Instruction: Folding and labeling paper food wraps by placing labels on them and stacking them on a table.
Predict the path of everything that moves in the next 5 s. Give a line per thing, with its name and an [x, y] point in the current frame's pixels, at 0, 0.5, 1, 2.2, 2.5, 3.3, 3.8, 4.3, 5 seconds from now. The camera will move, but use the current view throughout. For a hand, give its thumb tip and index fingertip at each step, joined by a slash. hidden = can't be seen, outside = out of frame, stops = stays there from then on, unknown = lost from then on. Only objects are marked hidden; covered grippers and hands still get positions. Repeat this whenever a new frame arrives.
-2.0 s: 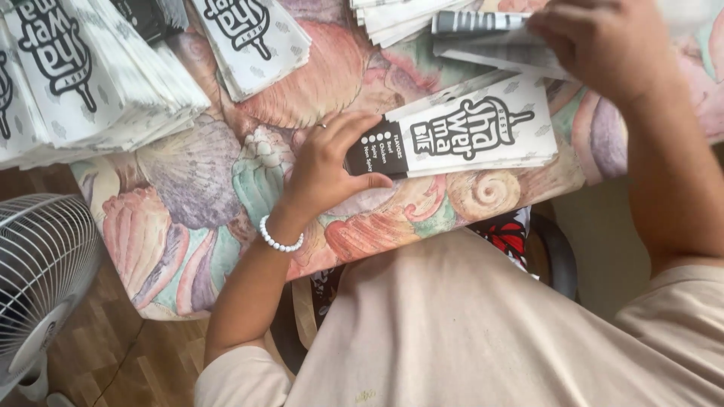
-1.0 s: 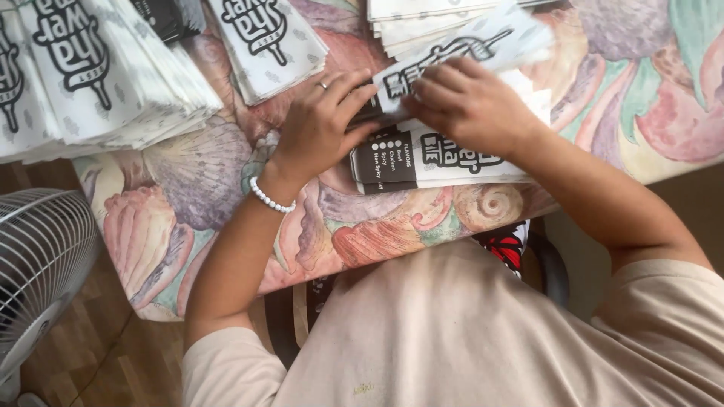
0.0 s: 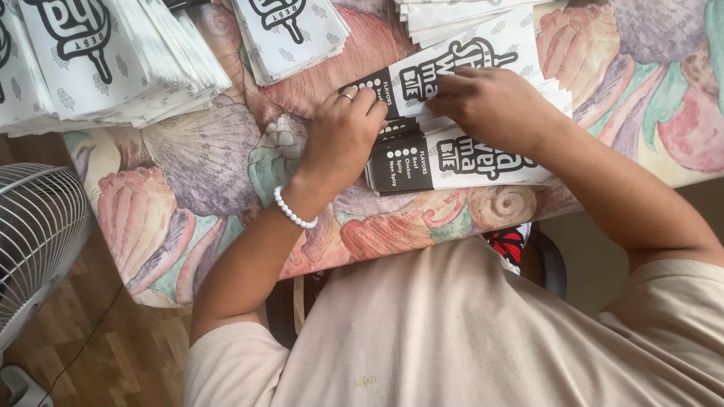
stack of printed paper wraps: [466, 156] [466, 156] [466, 156] [478, 158] [478, 160] [483, 163] [476, 162] stops
printed paper wrap: [441, 77] [442, 80] [456, 80] [453, 67] [453, 67] [453, 67] [453, 67] hidden hidden
printed paper wrap: [468, 158] [468, 158] [468, 158] [478, 163] [478, 165] [477, 176] [480, 175] [466, 32] [456, 70]
left hand: [377, 110]/[374, 113] [381, 115]/[389, 108] [386, 124]/[383, 114] [431, 200]/[419, 131] [431, 202]/[413, 135] [418, 213]/[411, 146] [408, 177]/[413, 169] [363, 57]/[370, 36] [393, 109]/[375, 88]
right hand: [443, 111]/[432, 110] [502, 99]/[476, 105] [503, 100]/[499, 87] [443, 174]/[434, 123] [443, 173]/[437, 118] [467, 218]/[462, 182] [491, 171]/[489, 158] [485, 23]/[491, 40] [442, 109]/[430, 57]

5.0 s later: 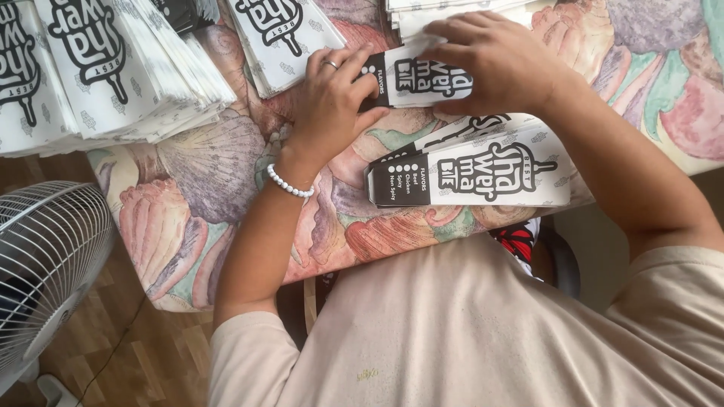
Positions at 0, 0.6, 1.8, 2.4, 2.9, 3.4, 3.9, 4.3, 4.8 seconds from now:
printed paper wrap: [447, 74] [446, 73] [431, 92] [431, 92] hidden hidden hidden hidden hidden
printed paper wrap: [471, 171] [472, 174] [472, 59] [469, 58] [478, 32] [480, 56] [433, 19] [442, 76] [445, 69]
left hand: [388, 114]/[370, 95] [388, 112]/[374, 93] [360, 91]/[359, 47] [375, 88]/[358, 54] [385, 94]/[349, 37] [375, 103]/[371, 54] [307, 52]/[253, 26] [298, 51]/[261, 31] [368, 89]/[358, 80]
right hand: [435, 111]/[421, 63] [456, 212]/[446, 179] [440, 61]/[457, 72] [456, 51]/[466, 46] [465, 31]/[456, 33] [481, 53]/[494, 27] [652, 101]/[674, 51] [430, 124]/[419, 108] [470, 73]/[454, 66]

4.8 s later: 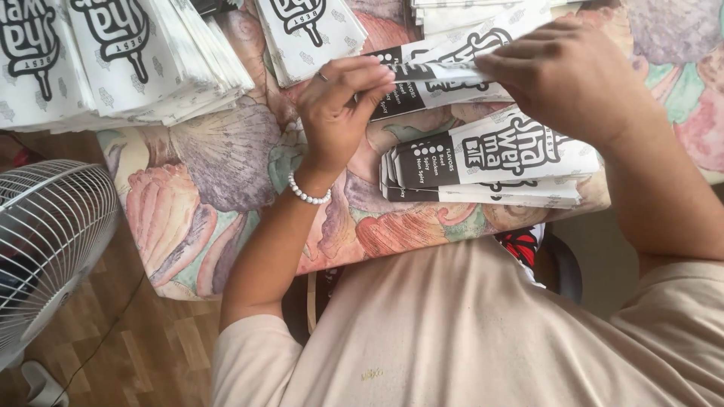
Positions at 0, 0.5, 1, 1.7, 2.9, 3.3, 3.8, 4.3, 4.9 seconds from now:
printed paper wrap: [469, 68] [477, 69] [474, 69] [473, 69] [461, 56] [457, 57] [456, 57] [458, 49] [457, 48]
left hand: [394, 83]/[386, 73] [398, 89]/[397, 90] [394, 89]/[390, 88] [388, 93]/[386, 91] [391, 92]/[386, 66] [395, 99]/[394, 86] [391, 90]/[397, 80] [397, 79]/[395, 88] [393, 84]/[396, 80]
right hand: [495, 72]/[479, 65] [495, 84]/[491, 85] [491, 58]/[501, 62] [456, 92]/[457, 81] [461, 75]/[462, 30] [443, 100]/[443, 84] [434, 88]/[445, 84] [418, 85]/[420, 74] [447, 75]/[453, 84]

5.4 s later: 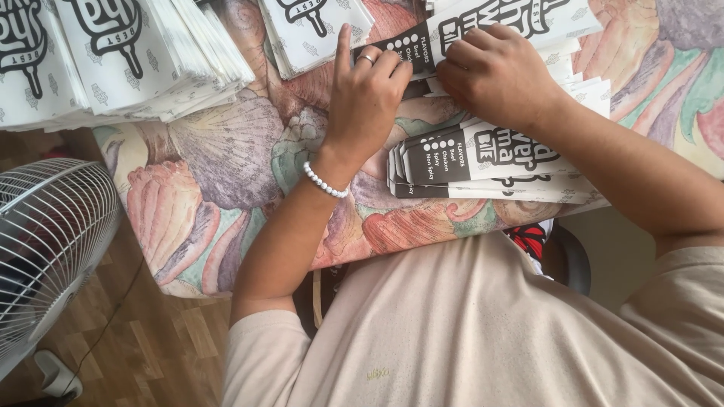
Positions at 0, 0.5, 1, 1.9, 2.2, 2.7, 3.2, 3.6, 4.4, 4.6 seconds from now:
printed paper wrap: [475, 32] [474, 33] [477, 29] [475, 35] [479, 43] [480, 48] [481, 33] [479, 39] [476, 31] [477, 31]
left hand: [402, 70]/[406, 68] [397, 76]/[401, 71] [389, 65]/[396, 66] [397, 76]/[398, 75] [395, 75]/[399, 79] [394, 77]/[397, 84] [409, 70]/[401, 49] [405, 70]/[403, 63] [402, 77]/[403, 68] [400, 75]/[399, 73]
right hand: [438, 61]/[461, 78] [482, 63]/[487, 62] [473, 51]/[473, 44] [493, 60]/[505, 46] [497, 54]/[494, 40] [486, 79]/[483, 70] [496, 45]/[503, 55] [472, 65]/[483, 60] [473, 59]/[476, 63] [484, 68]/[481, 64]

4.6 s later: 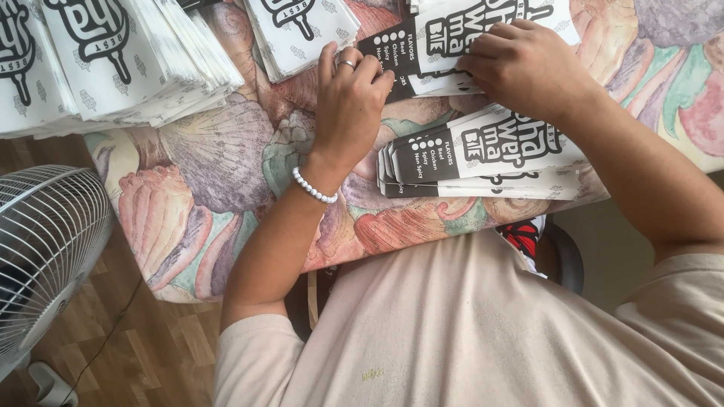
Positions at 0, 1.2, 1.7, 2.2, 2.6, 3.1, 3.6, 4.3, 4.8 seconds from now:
stack of printed paper wraps: [484, 149] [484, 149] [484, 149] [484, 149] [501, 153] [503, 157] [470, 64] [464, 53] [475, 51]
printed paper wrap: [462, 34] [471, 54] [468, 58] hidden hidden hidden hidden hidden hidden
small stack of printed paper wraps: [457, 79] [479, 66] [477, 68] [520, 115] [513, 133] hidden hidden hidden hidden
left hand: [388, 78]/[387, 76] [422, 101]/[402, 64] [421, 110]/[418, 75] [462, 216]/[412, 192] [455, 211]/[470, 92] [442, 198]/[462, 97] [520, 154]/[366, 54] [440, 145]/[393, 57] [405, 118]/[413, 87]
right hand: [470, 70]/[467, 66] [461, 95]/[471, 74] [433, 48]/[437, 44] [522, 82]/[497, 80] [466, 136]/[456, 113] [462, 155]/[452, 125] [498, 45]/[513, 38] [475, 70]/[459, 81] [477, 69]/[459, 80]

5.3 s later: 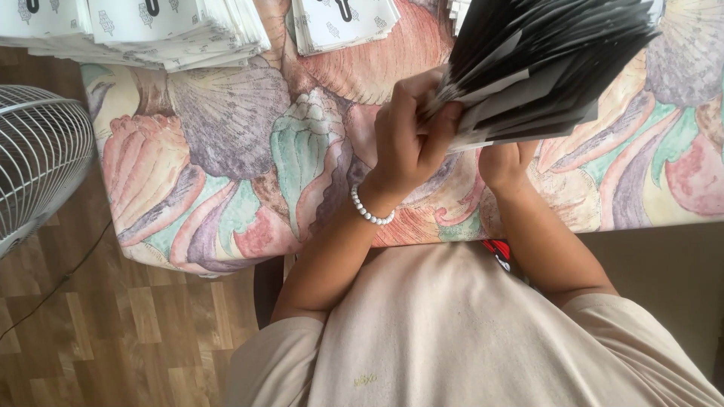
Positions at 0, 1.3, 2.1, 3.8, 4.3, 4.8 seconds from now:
stack of printed paper wraps: [526, 74] [520, 69] [511, 74] [509, 80] [504, 83] [499, 90]
left hand: [449, 105]/[439, 78] [490, 168]/[446, 67] [464, 126]/[459, 83] [455, 114]/[450, 110] [453, 115]/[448, 112] [446, 108]/[441, 108]
right hand: [495, 92]/[476, 98] [509, 102]/[509, 86] [512, 101]/[509, 103] [547, 120]/[717, 52] [576, 104]/[576, 94] [524, 109]/outside

